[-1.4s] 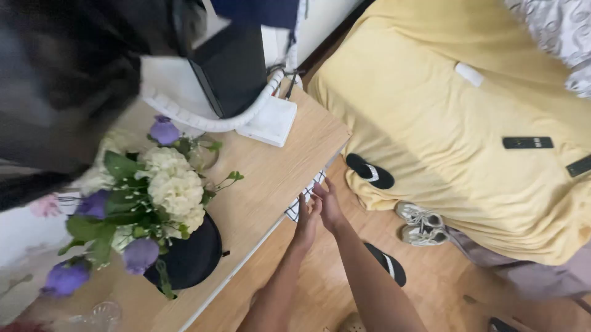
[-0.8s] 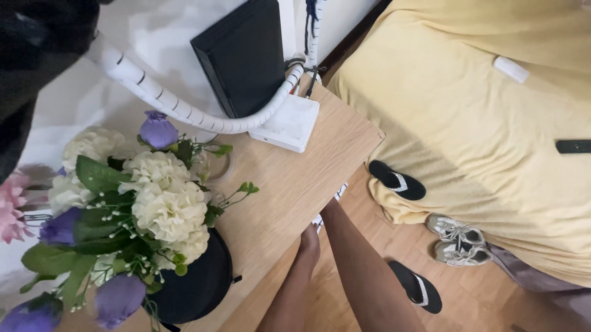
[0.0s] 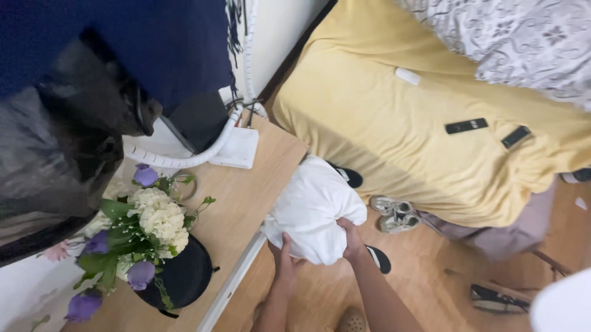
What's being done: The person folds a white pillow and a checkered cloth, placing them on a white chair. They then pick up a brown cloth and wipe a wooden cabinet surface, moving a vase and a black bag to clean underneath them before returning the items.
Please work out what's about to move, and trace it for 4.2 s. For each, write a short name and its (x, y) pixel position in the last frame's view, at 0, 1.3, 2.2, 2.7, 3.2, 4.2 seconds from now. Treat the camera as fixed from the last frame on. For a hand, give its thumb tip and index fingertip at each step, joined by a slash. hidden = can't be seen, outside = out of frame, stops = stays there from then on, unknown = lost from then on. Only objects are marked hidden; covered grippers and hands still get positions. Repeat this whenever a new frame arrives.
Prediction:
white pillow bundle: (314, 210) outside hidden hidden hidden hidden
left hand: (286, 232)/(273, 232) outside/(399, 328) outside outside outside outside
right hand: (337, 219)/(325, 215) outside outside outside outside outside

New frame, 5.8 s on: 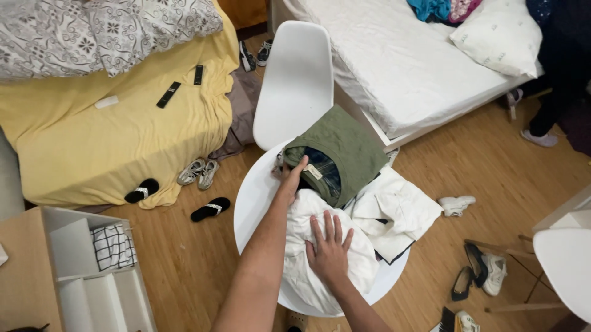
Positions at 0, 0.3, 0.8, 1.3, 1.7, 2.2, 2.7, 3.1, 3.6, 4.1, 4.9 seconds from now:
white pillow bundle: (325, 249) (323, 249) (338, 249) (309, 256) stops
checkered cloth bundle: (114, 246) (114, 246) (114, 246) (114, 246) (114, 246) (114, 246) (114, 246) (114, 246) (116, 244) (123, 241) (135, 237)
left hand: (306, 158)/(292, 153) (299, 191)/(276, 175) (287, 244)/(286, 241) (192, 250)/(204, 243) (95, 282)/(117, 270) (29, 297)/(58, 287) (72, 269)/(90, 263) (98, 261)/(102, 259) (103, 262)/(111, 264) (104, 253)/(107, 259) (119, 247)/(111, 262)
right hand: (308, 244)/(313, 218) (306, 245)/(312, 217) (283, 251)/(280, 231) (217, 247)/(208, 228) (128, 265)/(122, 250) (71, 258)/(67, 248) (89, 232)/(92, 225) (110, 244)/(115, 238) (107, 250)/(113, 244) (107, 250)/(106, 258) (149, 231)/(147, 237)

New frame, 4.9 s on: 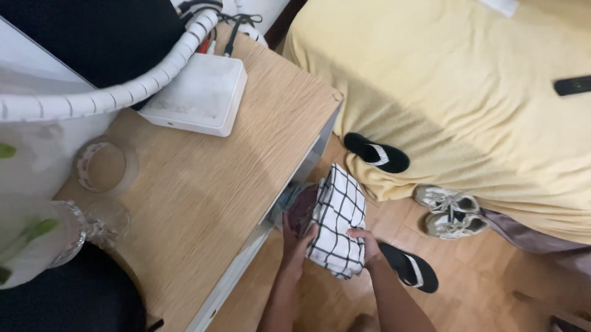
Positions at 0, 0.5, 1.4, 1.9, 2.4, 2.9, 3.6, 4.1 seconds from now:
checkered cloth bundle: (334, 221) (367, 278) outside hidden hidden hidden hidden hidden
left hand: (316, 225)/(284, 214) (284, 271)/(299, 262) outside unknown
right hand: (349, 231)/(336, 228) (395, 290)/(370, 276) unknown

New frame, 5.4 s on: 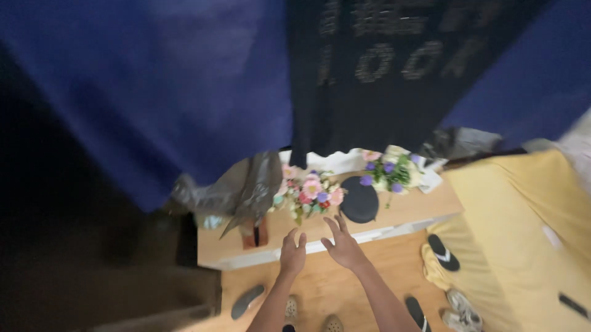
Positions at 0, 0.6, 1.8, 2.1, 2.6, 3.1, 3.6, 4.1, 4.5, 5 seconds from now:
brown cleaning cloth: (254, 232) (254, 232) (259, 205) (246, 208) (224, 282) (230, 310) (242, 318) (213, 317) (152, 323) outside
left hand: (303, 235)/(294, 229) (278, 242)/(268, 237) (238, 251)/(233, 245) (243, 249)/(237, 242) (239, 255)/(231, 236) (254, 269)/(252, 257) (256, 245)/(251, 236) (248, 236)/(246, 224) (194, 226)/(197, 220) (249, 281)/(244, 258)
right hand: (323, 240)/(326, 217) (301, 241)/(298, 222) (257, 232)/(263, 219) (269, 223)/(270, 221) (269, 243)/(257, 237) (296, 256)/(279, 248) (314, 245)/(307, 245) (302, 238)/(309, 232) (312, 253)/(314, 249) (260, 259)/(259, 261)

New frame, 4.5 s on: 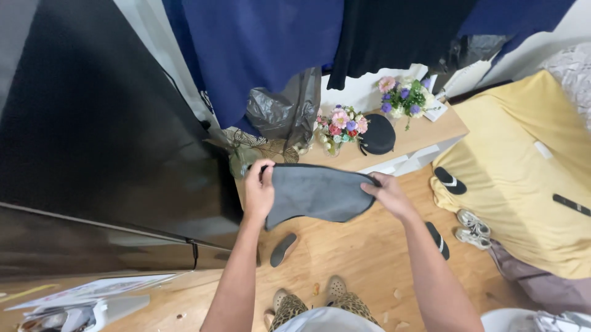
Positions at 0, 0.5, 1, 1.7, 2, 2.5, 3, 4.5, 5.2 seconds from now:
brown cleaning cloth: (316, 193) (317, 184) (304, 214) (331, 206) (305, 222) (310, 222) (319, 222) (302, 156) (309, 164)
left hand: (270, 168)/(273, 162) (324, 203)/(317, 187) (294, 191)/(297, 187) (322, 213)/(324, 203) (284, 193)/(287, 190) (305, 216)/(279, 192) (305, 228)/(300, 221) (286, 198)/(268, 183) (285, 196)/(267, 180)
right hand: (362, 186)/(361, 184) (326, 190)/(323, 193) (327, 205)/(325, 186) (375, 174)/(359, 153) (331, 246)/(323, 235) (330, 216)/(329, 194) (335, 214)/(333, 206) (288, 166)/(294, 159) (297, 175)/(300, 159)

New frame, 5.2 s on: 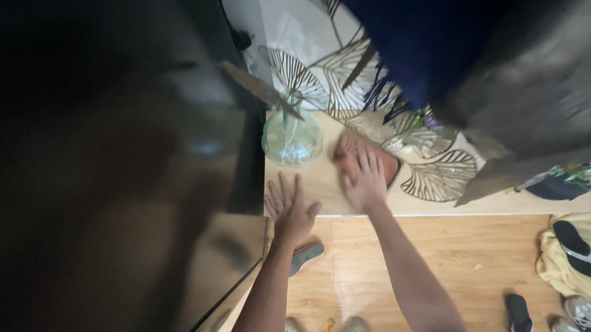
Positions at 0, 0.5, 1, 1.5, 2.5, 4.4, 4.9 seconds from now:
brown cleaning cloth: (367, 161) (376, 194) (322, 196) (381, 172) (369, 176) (300, 162) (353, 169)
green glass vase with metal leaves: (292, 135) (292, 135) (292, 135) (292, 135) (292, 135) (291, 123) (298, 124)
left hand: (320, 205)/(297, 175) (319, 207)/(296, 177) (295, 188)/(283, 176) (299, 188)/(279, 174) (305, 180)/(265, 159) (311, 90)/(294, 77) (315, 97)/(301, 86)
right hand: (343, 176)/(352, 152) (365, 217)/(360, 198) (300, 219)/(299, 189) (353, 181)/(364, 156) (347, 196)/(353, 169) (305, 153)/(289, 140) (338, 192)/(340, 163)

